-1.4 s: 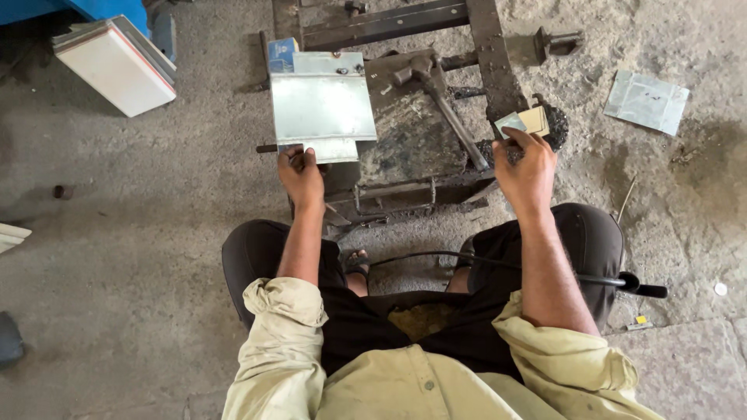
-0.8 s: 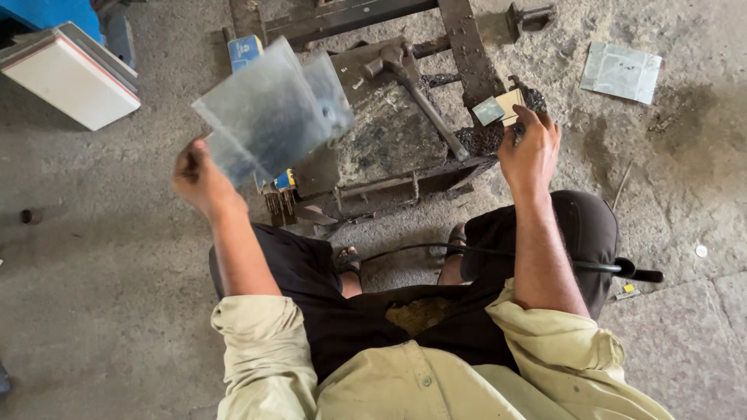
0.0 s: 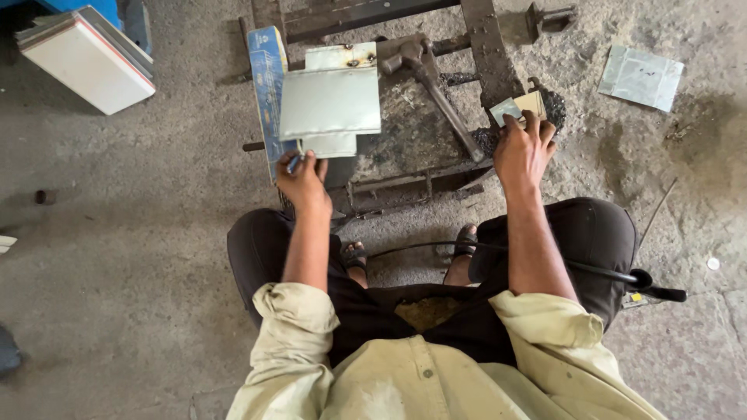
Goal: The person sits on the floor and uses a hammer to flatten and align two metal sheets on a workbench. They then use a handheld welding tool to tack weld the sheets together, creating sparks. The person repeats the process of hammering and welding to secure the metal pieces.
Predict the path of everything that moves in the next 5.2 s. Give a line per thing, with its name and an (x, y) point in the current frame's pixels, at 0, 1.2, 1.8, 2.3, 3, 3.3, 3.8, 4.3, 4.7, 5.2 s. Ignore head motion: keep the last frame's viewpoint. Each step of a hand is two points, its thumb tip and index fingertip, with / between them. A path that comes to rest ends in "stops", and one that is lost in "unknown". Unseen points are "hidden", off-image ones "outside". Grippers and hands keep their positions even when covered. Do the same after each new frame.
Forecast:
small square metal piece: (530, 104) (524, 115) (545, 119) (388, 145) (377, 141) stops
left hand: (309, 156)/(297, 153) (336, 154)/(328, 139) (346, 168)/(343, 150) (345, 156)/(354, 139) (346, 154)/(356, 152) (349, 155)/(355, 156) (343, 158)/(355, 153) (346, 154)/(370, 149) stops
right hand: (507, 134)/(506, 119) (531, 139)/(537, 101) (544, 142)/(579, 112) (405, 160)/(410, 131) (386, 160)/(391, 144) (383, 154)/(391, 144) (383, 157)/(393, 155) (385, 158)/(392, 155) (386, 158)/(390, 151) (385, 157)/(389, 145)

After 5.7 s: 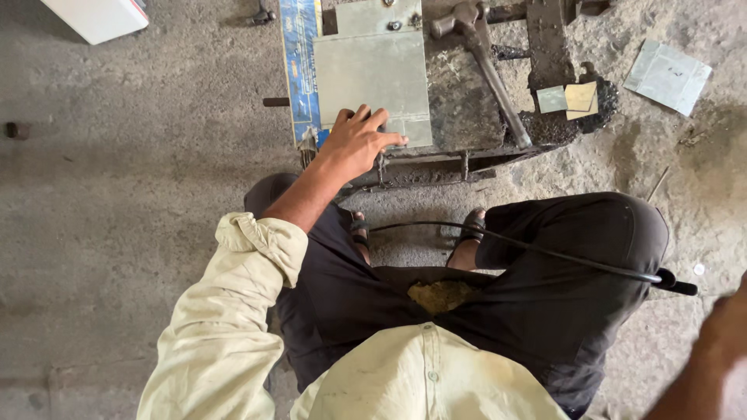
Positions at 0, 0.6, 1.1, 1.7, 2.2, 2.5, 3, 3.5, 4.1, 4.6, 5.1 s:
black welding electrode holder with cable: (670, 282) (697, 255) (658, 207) (648, 203) (624, 202) (620, 204) (627, 207) (701, 247) (695, 286) (680, 281) (680, 281)
left hand: (383, 149)/(403, 142) (383, 149)/(403, 142) (380, 151)/(401, 146) (375, 145)/(398, 140) (389, 161)/(393, 141) (387, 162)/(394, 145) (397, 162)/(395, 147) (400, 159)/(392, 146) (403, 167)/(394, 146) (400, 167)/(390, 148) (392, 171)/(393, 143)
right hand: (735, 281)/(710, 280) outside/(707, 234) (655, 211)/(651, 190) (589, 197)/(650, 188) (568, 203)/(649, 195) (564, 205)/(643, 196) (568, 207)/(646, 199) (687, 241)/(716, 242) (731, 270)/(733, 278) (423, 156)/(426, 143) (424, 146)/(424, 139)

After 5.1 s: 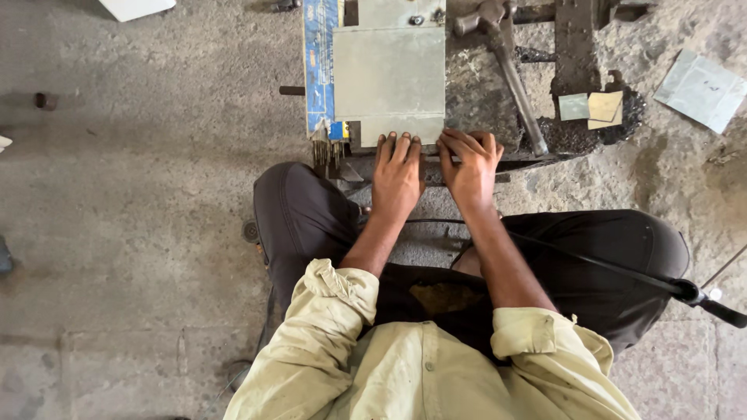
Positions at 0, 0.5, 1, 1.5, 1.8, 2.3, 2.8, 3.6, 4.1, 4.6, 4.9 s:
small square metal piece: (431, 131) (430, 135) (447, 143) (433, 156) (431, 139) (432, 133) stops
right hand: (443, 144)/(444, 136) (434, 151)/(436, 138) (446, 162)/(452, 146) (444, 154)/(435, 149) (440, 145)/(432, 139) (440, 146)/(439, 139) (431, 142)/(439, 138) (429, 142)/(438, 137) (433, 146)/(439, 139) (432, 144)/(451, 134) (432, 144)/(452, 133)

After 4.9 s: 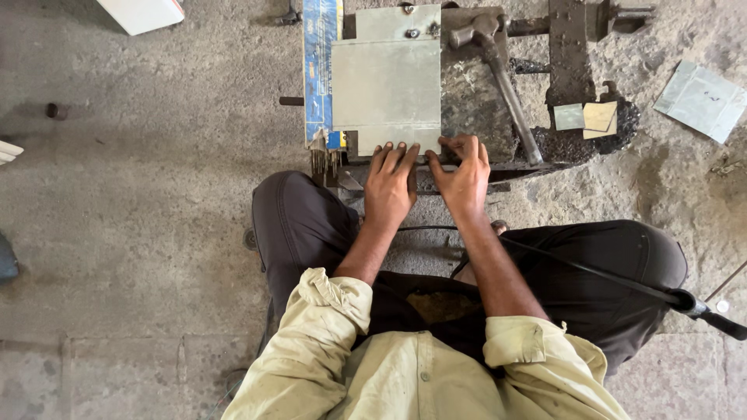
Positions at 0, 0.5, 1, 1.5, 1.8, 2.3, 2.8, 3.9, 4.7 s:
left hand: (408, 179)/(413, 147) (408, 180)/(415, 148) (409, 170)/(413, 149) (410, 174)/(413, 145) (411, 167)/(415, 146) (412, 152)/(411, 145) (413, 152)/(411, 145) (408, 158)/(396, 138) (419, 176)/(417, 147)

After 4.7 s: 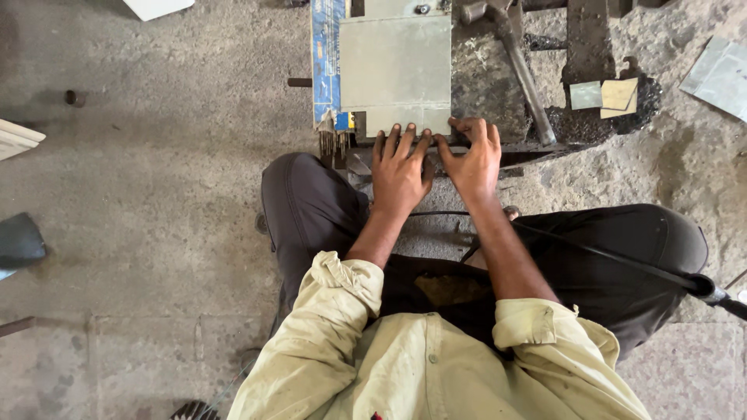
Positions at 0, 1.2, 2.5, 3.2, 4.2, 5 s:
left hand: (427, 162)/(426, 132) (421, 155)/(421, 131) (419, 129)/(410, 115) (420, 129)/(411, 116) (414, 130)/(410, 122) (410, 139)/(412, 113)

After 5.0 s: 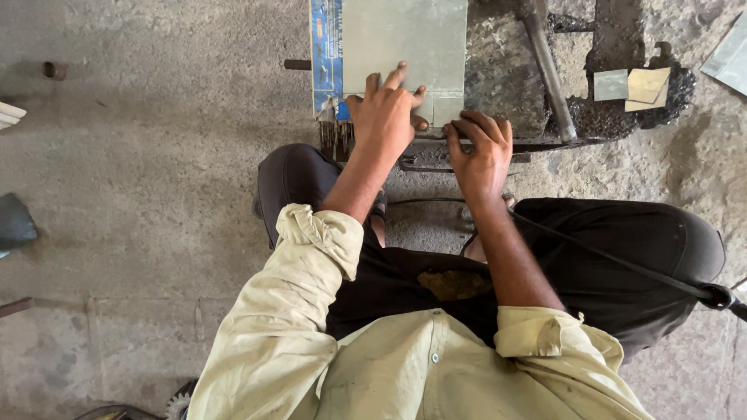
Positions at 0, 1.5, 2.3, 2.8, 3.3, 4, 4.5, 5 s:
left hand: (416, 128)/(419, 98) (409, 129)/(404, 59) stops

